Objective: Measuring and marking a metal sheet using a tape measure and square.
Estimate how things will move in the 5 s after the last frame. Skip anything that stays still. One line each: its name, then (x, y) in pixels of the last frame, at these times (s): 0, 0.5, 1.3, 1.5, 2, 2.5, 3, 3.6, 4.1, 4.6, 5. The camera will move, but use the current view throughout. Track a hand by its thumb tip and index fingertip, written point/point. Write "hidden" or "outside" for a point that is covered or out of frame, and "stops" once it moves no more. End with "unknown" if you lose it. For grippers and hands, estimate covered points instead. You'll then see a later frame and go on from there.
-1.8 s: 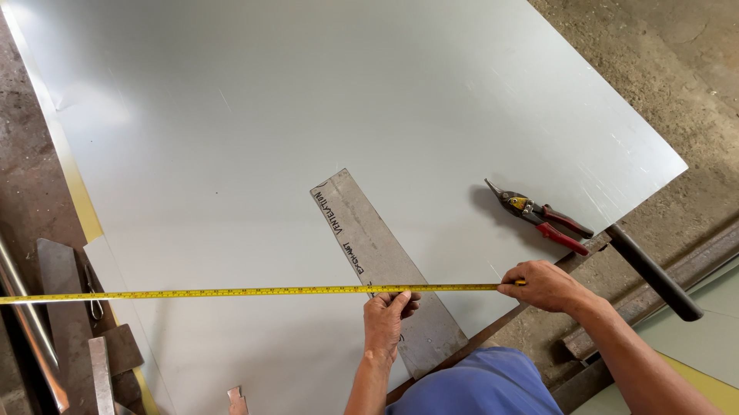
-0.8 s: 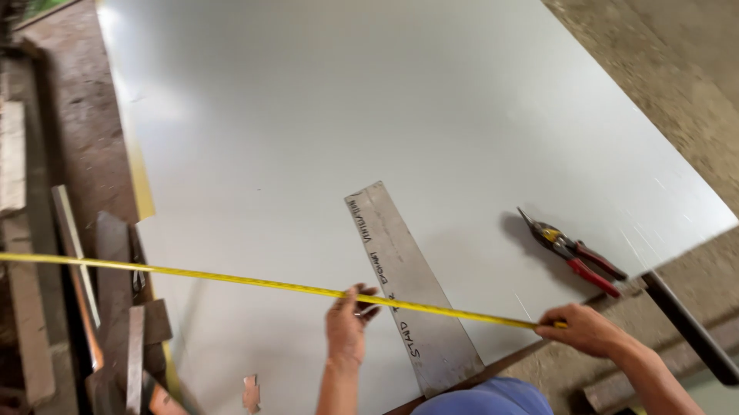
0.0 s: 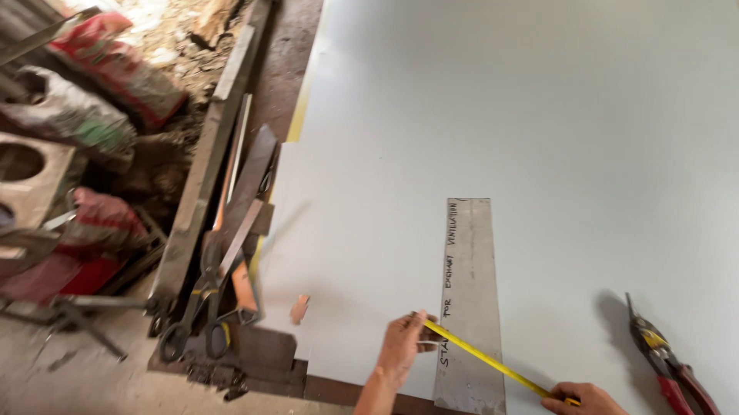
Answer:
yellow and black tape measure: (570, 401) (556, 414) outside outside outside outside outside (499, 356) (579, 356) (663, 357) (663, 357)
red-handled tin snips: (664, 361) (664, 361) (664, 361) (664, 361) (664, 361) (658, 350) (621, 364) (308, 318) (261, 292) (273, 317) (273, 317)
tapered metal template with handwriting: (470, 302) (470, 302) (470, 302) (470, 302) (470, 302) (470, 302) (470, 302) (470, 302) (470, 302) (470, 302) (510, 284)
small notched metal gauge: (299, 309) (299, 309) (303, 289) (302, 293) (310, 309) stops
left hand: (420, 311)/(434, 323) (339, 329)/(322, 320) (309, 292)/(299, 289) (306, 295)/(296, 289) (394, 326)/(376, 301) (496, 357)/(485, 315) (506, 374)/(487, 324) (337, 316)/(317, 300) (285, 305)/(259, 290) (484, 332)/(468, 323) (512, 316)/(512, 320)
right hand: (547, 399)/(553, 400) (543, 384)/(548, 381) outside outside outside/(646, 405) (661, 392)/(704, 385) (618, 395)/(639, 407) (495, 352)/(504, 348) (623, 364)/(651, 362) (538, 346)/(558, 335) (524, 355)/(520, 338)

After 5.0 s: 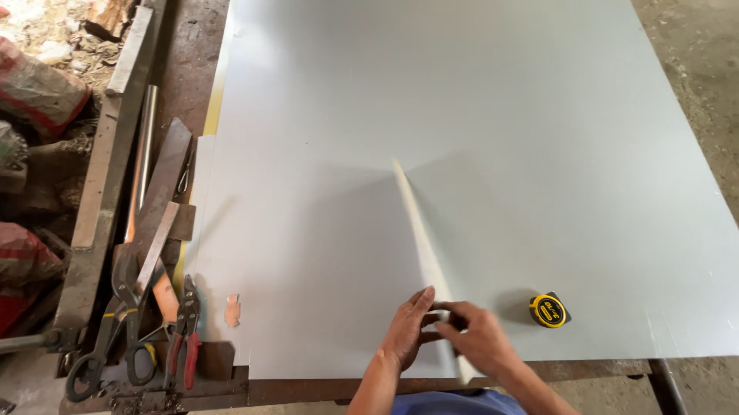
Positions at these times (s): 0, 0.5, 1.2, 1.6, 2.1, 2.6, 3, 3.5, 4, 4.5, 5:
tapered metal template with handwriting: (427, 259) (424, 260) (446, 246) (446, 240) (439, 235) (323, 261) (263, 242) stops
rusty steel L-square: (163, 184) (163, 184) (163, 184) (163, 184) (163, 184) (163, 184) (191, 209) (126, 225) outside (308, 180) (460, 211)
large black shears: (121, 307) (121, 307) (121, 307) (121, 307) (121, 307) (121, 307) (121, 307) (173, 291) (225, 254) stops
left hand: (428, 290)/(434, 292) (410, 297)/(405, 286) (431, 286)/(419, 273) (431, 275)/(420, 269) (225, 321)/(208, 318) (177, 314)/(169, 326) (176, 305)/(183, 316) (108, 268)/(102, 279) outside (287, 224)/(278, 224) (459, 232)/(484, 258)
right hand: (443, 323)/(442, 307) (484, 326)/(490, 316) (482, 328)/(487, 319) (481, 314)/(495, 308) (490, 288)/(497, 287) (386, 290)/(389, 293) (409, 283)/(414, 283) (432, 280)/(436, 281) (495, 290)/(514, 268) (574, 298)/(591, 273) (516, 321)/(496, 328)

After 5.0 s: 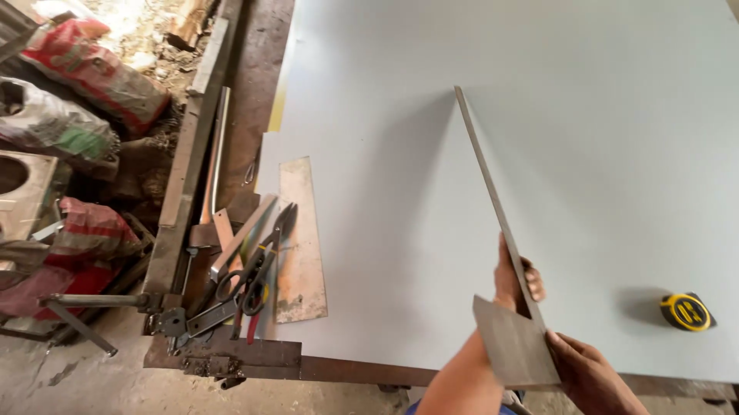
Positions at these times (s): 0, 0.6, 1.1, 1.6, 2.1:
yellow and black tape measure: (687, 311) (687, 311) (687, 311) outside (607, 380)
rusty steel L-square: (499, 213) (496, 236) (510, 240) (514, 227) (500, 219)
left hand: (497, 234)/(522, 264) (337, 319)/(326, 312) (344, 302)/(332, 283) (540, 344)/(523, 322) (564, 387)/(543, 354)
right hand: (553, 330)/(531, 337) (546, 336)/(545, 338) (534, 357)/(555, 345) (669, 342)/(709, 337) (570, 377)/(557, 370)

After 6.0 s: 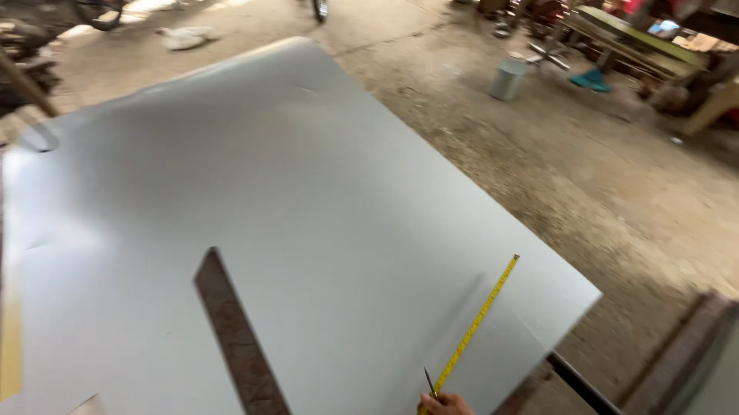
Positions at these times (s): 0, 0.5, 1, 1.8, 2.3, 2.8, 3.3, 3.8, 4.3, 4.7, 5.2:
yellow and black tape measure: (425, 409) outside outside outside outside outside outside outside outside outside outside
thin dark metal scriber: (431, 385) (476, 354) (483, 373) outside outside outside outside outside outside outside outside
right hand: (429, 397)/(430, 411) (466, 356)/(463, 369) (476, 376)/(476, 395) outside outside outside outside outside outside (397, 407)/outside outside

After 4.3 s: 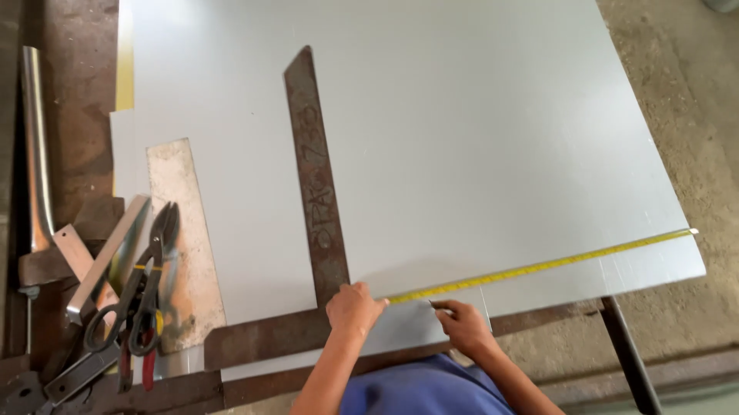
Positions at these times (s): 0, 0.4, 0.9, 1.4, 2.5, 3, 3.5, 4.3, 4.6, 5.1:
yellow and black tape measure: (372, 303) (391, 312) (245, 300) (201, 318) stops
rusty steel L-square: (319, 196) (319, 196) (319, 196) (317, 204) (402, 191) (397, 198) (393, 194) stops
thin dark metal scriber: (443, 309) (440, 278) (425, 300) (486, 343) (459, 312) (448, 315) stops
left hand: (388, 304)/(367, 299) (405, 314)/(391, 307) (265, 290)/(232, 281) (304, 367)/(287, 313) (388, 346)/(370, 302) (382, 350)/(350, 309) (322, 336)/(290, 327) (295, 338)/(285, 334) stops
right hand: (447, 312)/(444, 310) (443, 270)/(434, 279) (412, 304)/(414, 310) (474, 336)/(473, 346) (445, 318)/(452, 313) (435, 323)/(441, 323) stops

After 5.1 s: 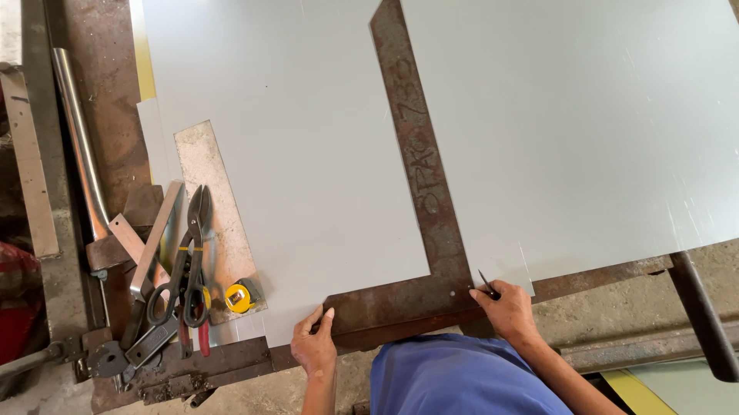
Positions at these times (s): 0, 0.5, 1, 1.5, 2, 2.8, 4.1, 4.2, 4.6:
left hand: (332, 310)/(320, 306) (325, 304)/(318, 303) (330, 312)/(321, 310) (366, 335)/(334, 292) (365, 334)/(338, 294) (366, 338)/(336, 296) (339, 319)/(320, 315) stops

